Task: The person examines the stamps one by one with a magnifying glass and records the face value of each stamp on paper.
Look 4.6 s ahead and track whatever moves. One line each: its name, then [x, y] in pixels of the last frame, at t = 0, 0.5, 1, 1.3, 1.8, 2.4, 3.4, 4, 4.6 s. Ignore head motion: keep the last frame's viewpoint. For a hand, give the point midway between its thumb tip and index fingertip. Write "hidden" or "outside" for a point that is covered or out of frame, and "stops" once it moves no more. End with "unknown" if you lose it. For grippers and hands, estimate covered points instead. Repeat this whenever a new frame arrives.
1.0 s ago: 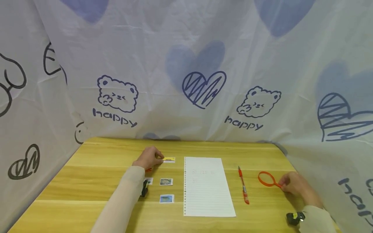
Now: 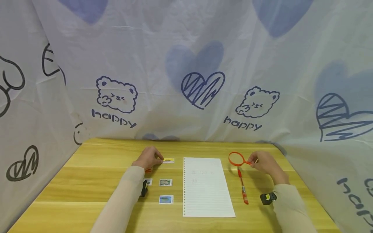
orange magnifying glass: [240, 161] [224, 157] [208, 156] [200, 155] [188, 155] [178, 156] [176, 160] stops
right hand: [246, 162] [230, 157] [216, 155] [208, 154] [196, 153] [188, 154] [185, 157] stops

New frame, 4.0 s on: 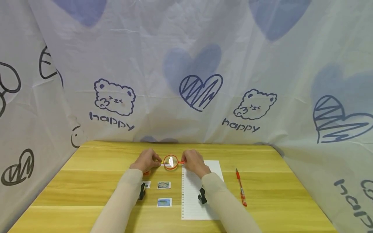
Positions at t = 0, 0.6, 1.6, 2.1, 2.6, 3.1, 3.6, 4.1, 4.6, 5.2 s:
orange magnifying glass: [174, 162] [174, 162] [191, 157] [216, 158] [243, 165] [257, 171] [265, 176] [267, 178] stops
left hand: [161, 161] [161, 161] [161, 160] [161, 161] [161, 161] [161, 161] [161, 161] [161, 161] [163, 158] [179, 168]
right hand: [184, 160] [184, 160] [200, 158] [224, 160] [248, 167] [262, 173] [269, 179] [271, 182] [271, 177] [246, 170]

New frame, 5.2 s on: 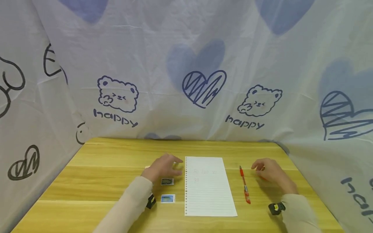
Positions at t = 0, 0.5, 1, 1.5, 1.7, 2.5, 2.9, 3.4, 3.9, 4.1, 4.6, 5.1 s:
red pen: [245, 184] [245, 184] [246, 185] [243, 186] [244, 184] [233, 166] [232, 158] [228, 159] [220, 161] [219, 164] [219, 168] [218, 168]
left hand: [182, 165] [186, 176] [186, 179] stops
right hand: [250, 168] [240, 171] [238, 172] [238, 173] [238, 171] [230, 166] [226, 164] [218, 163] [209, 166] [207, 167] [205, 169] [204, 170]

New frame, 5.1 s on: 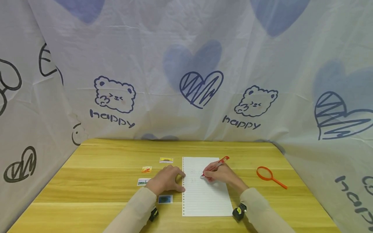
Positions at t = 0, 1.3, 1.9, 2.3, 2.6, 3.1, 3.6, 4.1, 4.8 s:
red pen: [215, 166] [215, 169] [217, 167] [218, 167] [218, 169] [220, 167] [219, 167] [225, 164] [236, 170]
right hand: [202, 171] [203, 173] [204, 171] [205, 172] [205, 173] [207, 172] [207, 171] [211, 167] [227, 163]

